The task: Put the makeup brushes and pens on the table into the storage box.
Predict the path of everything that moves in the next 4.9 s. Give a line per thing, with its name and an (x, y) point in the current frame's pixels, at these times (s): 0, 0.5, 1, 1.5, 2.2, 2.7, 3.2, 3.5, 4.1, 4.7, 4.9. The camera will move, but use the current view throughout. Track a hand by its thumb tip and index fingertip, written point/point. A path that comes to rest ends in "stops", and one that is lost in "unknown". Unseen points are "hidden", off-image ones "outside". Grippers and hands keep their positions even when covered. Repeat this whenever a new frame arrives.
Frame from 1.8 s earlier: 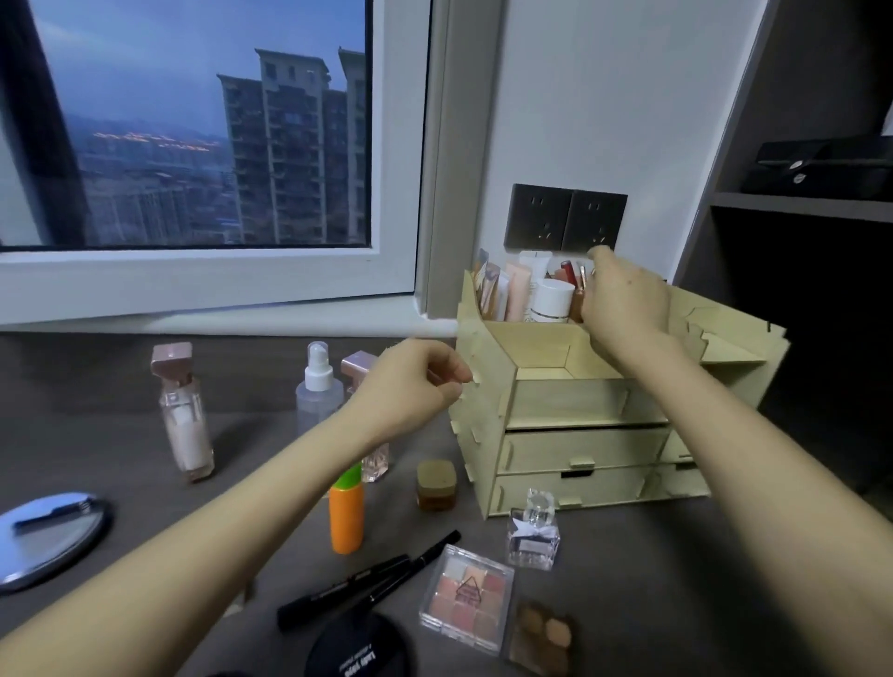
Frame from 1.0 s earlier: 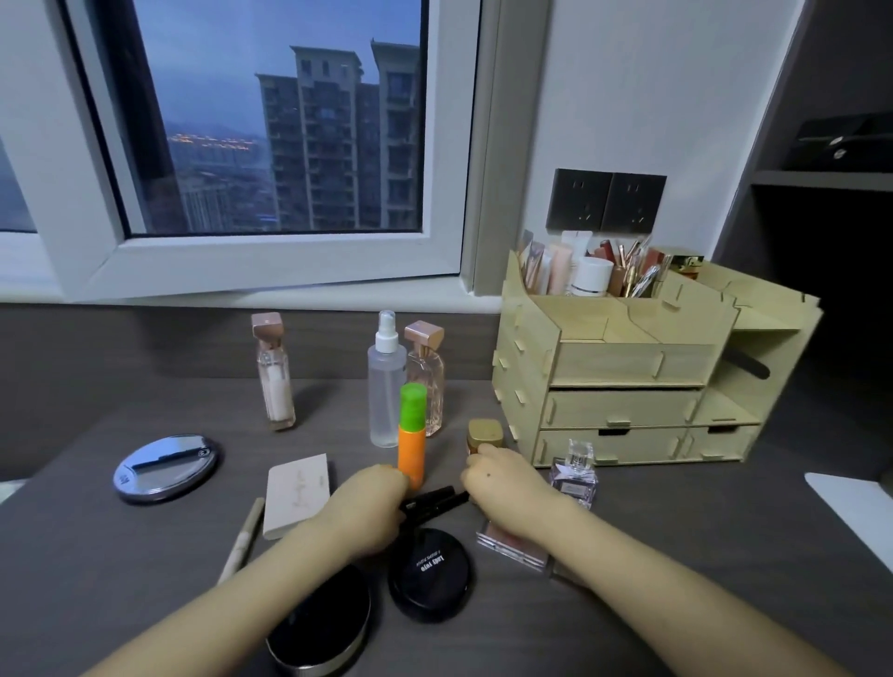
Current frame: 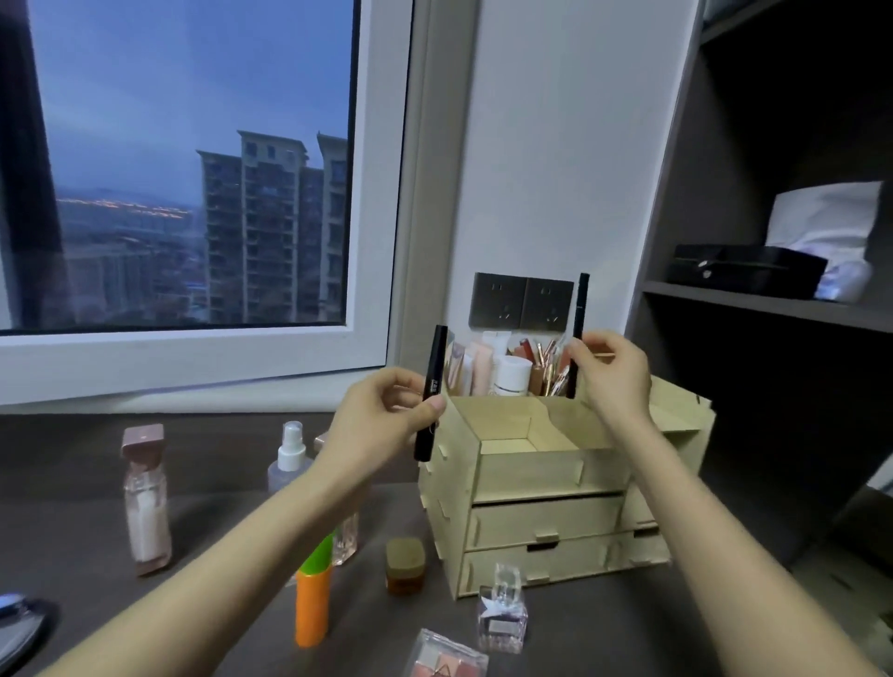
thick black makeup pen: (431, 394) (475, 373) (509, 367) (555, 358) (548, 370) stops
thin black eyeliner pen: (576, 336) (549, 358) (543, 378) hidden hidden hidden hidden hidden hidden hidden hidden
beige makeup pen: outside outside outside outside outside outside outside outside (210, 519) (482, 386) (487, 384)
pale pink rectangular makeup case: outside outside outside outside outside outside outside outside (295, 543) (699, 395) (668, 405)
left hand: (443, 397)/(435, 392) (483, 373)/(481, 374) (519, 370)/(516, 363) (473, 353)/(485, 346) (407, 377)/(423, 369) (138, 641)/(129, 644) outside outside (212, 494)/(239, 525) (491, 386)/(492, 393) (496, 378)/(498, 389)
right hand: (574, 337)/(577, 335) (543, 379)/(546, 380) (525, 319)/(519, 340) (560, 335)/(563, 332) (519, 376)/(511, 375) outside (145, 666)/(202, 645) outside/(189, 645) (309, 529)/(328, 532) (709, 386)/(696, 410) (669, 396)/(667, 411)

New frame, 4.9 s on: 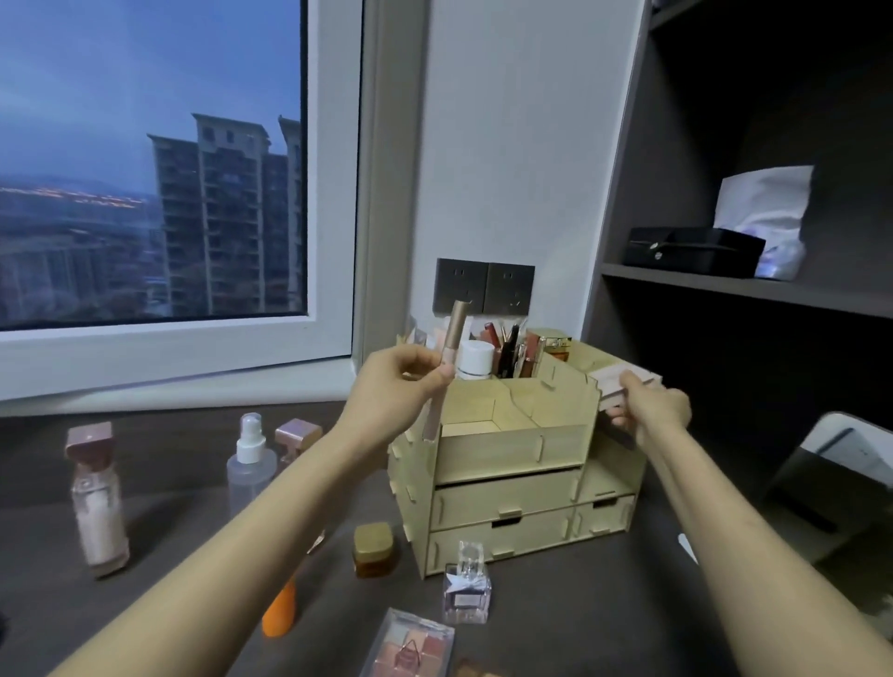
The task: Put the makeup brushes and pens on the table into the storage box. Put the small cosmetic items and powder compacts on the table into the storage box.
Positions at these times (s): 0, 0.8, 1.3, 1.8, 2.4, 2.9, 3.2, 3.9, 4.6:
beige makeup pen: (445, 368) (499, 337) (521, 311) (519, 357) hidden hidden hidden hidden hidden
orange bottle with green cap: (280, 607) (280, 607) (280, 607) (280, 607) (280, 607) (280, 607) (275, 580) (291, 563) (454, 363)
small amber jar with gold lid: (373, 549) (373, 549) (373, 549) (373, 549) (373, 549) (373, 549) (367, 545) (451, 471) (561, 409)
left hand: (453, 362)/(455, 373) (499, 337)/(494, 337) (416, 383)/(425, 362) (416, 384)/(426, 367) (411, 386)/(423, 368) (281, 503)/(306, 499) (270, 511)/(297, 505) (319, 560)/(297, 542) (474, 368)/(453, 323)
right hand: (623, 373)/(622, 388) (496, 303)/(498, 304) (519, 297)/(524, 280) (517, 311)/(513, 295) (504, 316)/(501, 320) (377, 566)/(371, 528) (370, 566)/(369, 520) (428, 490)/(442, 448) (542, 419)/(563, 388)

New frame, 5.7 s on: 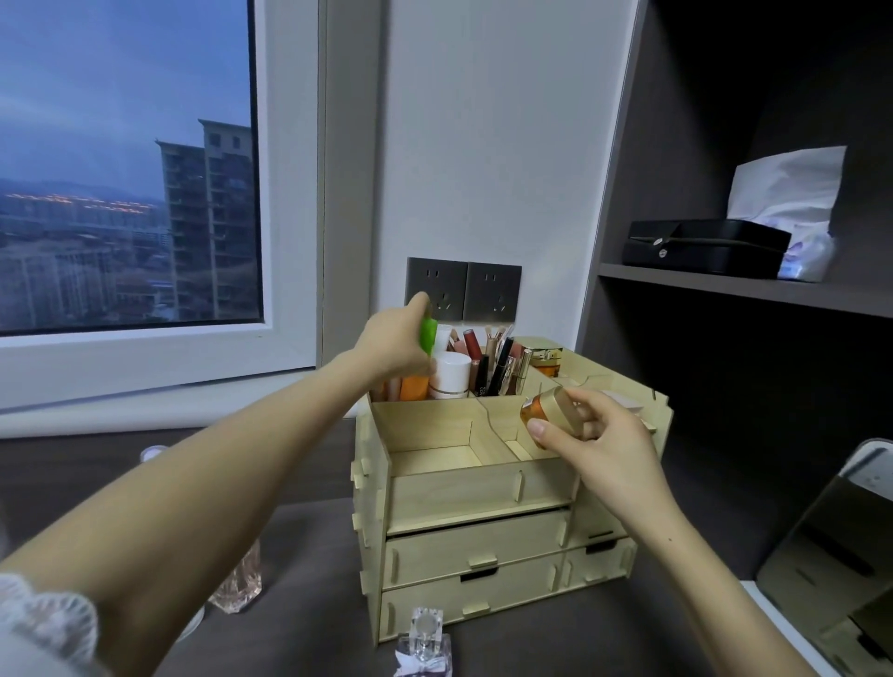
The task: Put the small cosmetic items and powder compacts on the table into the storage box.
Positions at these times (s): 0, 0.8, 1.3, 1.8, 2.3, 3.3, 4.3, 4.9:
small amber jar with gold lid: (553, 416) (588, 331) (575, 359) (573, 365) (580, 371) stops
small clear perfume bottle with bow: (423, 649) (423, 649) (423, 649) (423, 649) (423, 649) (421, 665) (579, 326) (572, 338)
left hand: (433, 366)/(426, 314) (458, 315)/(439, 302) (463, 321)/(456, 316) (454, 316)/(450, 307) (425, 309)/(422, 303) (277, 569)/(279, 575) (458, 385)/(465, 376) (465, 402)/(477, 391)
right hand: (528, 425)/(552, 382) (569, 332)/(591, 318) (564, 352)/(586, 341) (568, 367)/(584, 366) (579, 334)/(582, 350) outside/(411, 628) (572, 322)/(593, 304) (560, 349)/(564, 347)

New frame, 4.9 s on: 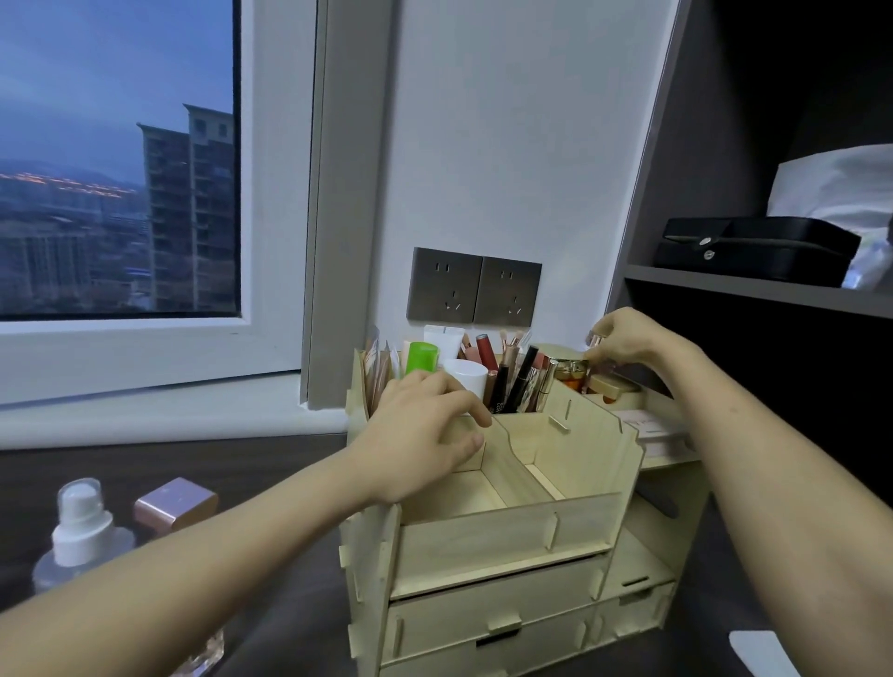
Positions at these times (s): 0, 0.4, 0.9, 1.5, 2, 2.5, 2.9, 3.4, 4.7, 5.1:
clear pink eyeshadow palette: outside outside outside outside outside outside outside (755, 506) hidden (657, 430)
small brown eyeshadow palette: outside outside outside outside outside outside outside outside (650, 399) (628, 392)
left hand: (487, 425)/(499, 410) (481, 425)/(497, 415) (479, 429)/(493, 418) (422, 409)/(438, 400) outside outside outside outside (671, 435)/(615, 354) (451, 445)/(499, 414)
right hand: (584, 360)/(588, 357) (588, 358)/(574, 344) (591, 360)/(579, 326) (565, 360)/(554, 340) outside outside outside (756, 542)/(763, 485) (676, 389)/(666, 386) (658, 376)/(667, 386)

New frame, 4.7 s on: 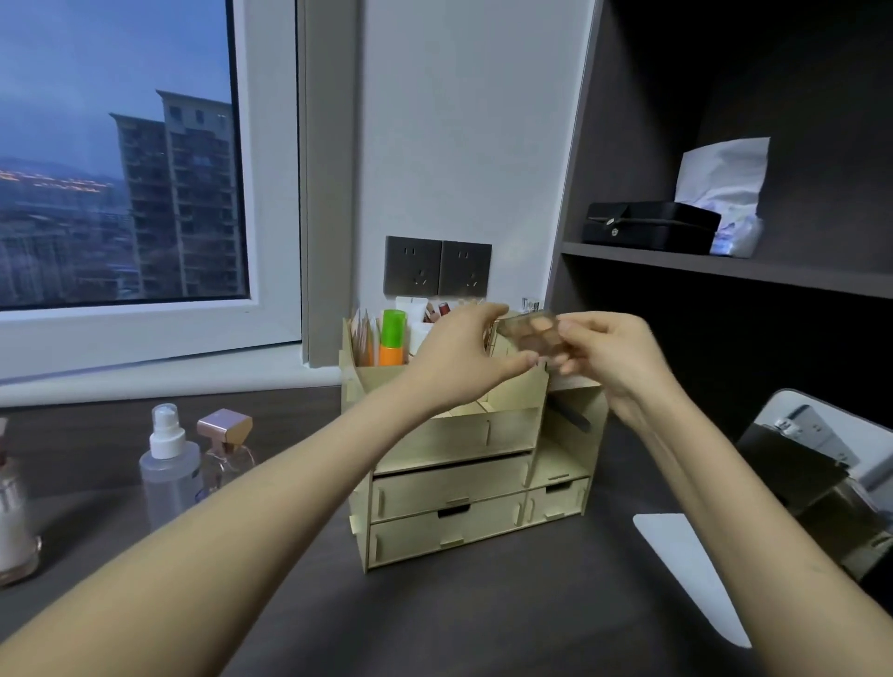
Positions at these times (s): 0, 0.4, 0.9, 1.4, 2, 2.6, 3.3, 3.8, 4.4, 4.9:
small brown eyeshadow palette: (532, 332) (551, 340) (542, 341) (547, 347) stops
round mirrored silver compact: outside outside outside outside outside outside (232, 594) (580, 489) (550, 468) (544, 477)
left hand: (538, 351)/(514, 305) (408, 371)/(442, 351) (399, 388)/(431, 372) (314, 414)/(355, 404) outside outside (251, 670)/(258, 549) (357, 574)/(365, 543) (298, 581)/(308, 559) outside
right hand: (557, 328)/(548, 325) (571, 327)/(580, 335) (564, 335)/(573, 346) (443, 394)/(450, 422) outside outside (272, 581)/(251, 611) (602, 492)/(597, 504) (547, 454)/(548, 483) (402, 589)/(400, 632)

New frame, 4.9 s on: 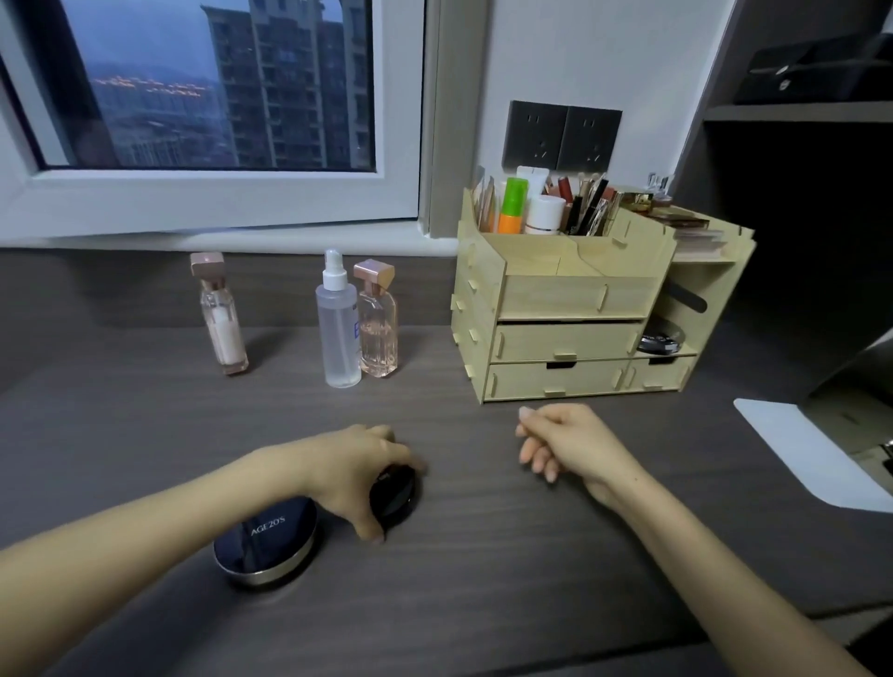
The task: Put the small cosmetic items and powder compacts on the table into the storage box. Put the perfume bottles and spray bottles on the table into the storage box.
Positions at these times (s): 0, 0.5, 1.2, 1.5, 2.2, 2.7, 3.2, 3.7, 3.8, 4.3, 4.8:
round black powder compact: (391, 493) (538, 394) (673, 315) (663, 321) stops
dark cushion compact with metallic rim: (265, 537) (265, 537) (265, 537) (265, 537) (265, 536) (579, 385) (701, 308) (669, 306) (670, 306) (668, 301) (666, 295)
left hand: (381, 540)/(432, 462) (549, 426)/(544, 348) (504, 324)/(506, 292) (499, 323)/(503, 291) (358, 343)/(372, 331) (442, 346)/(449, 327) (503, 301)/(493, 270) (502, 309)/(491, 278) (503, 308)/(491, 276) (459, 332)/(459, 313) (346, 336)/(320, 318)
right hand: (519, 408)/(518, 436) (547, 394)/(540, 404) (663, 305)/(666, 315) (678, 314)/(661, 332) (244, 607)/(247, 488) (542, 405)/(569, 363) (677, 291)/(701, 299) (660, 320)/(674, 286) (659, 315)/(672, 283) (647, 304)/(648, 287) (384, 331)/(411, 298)

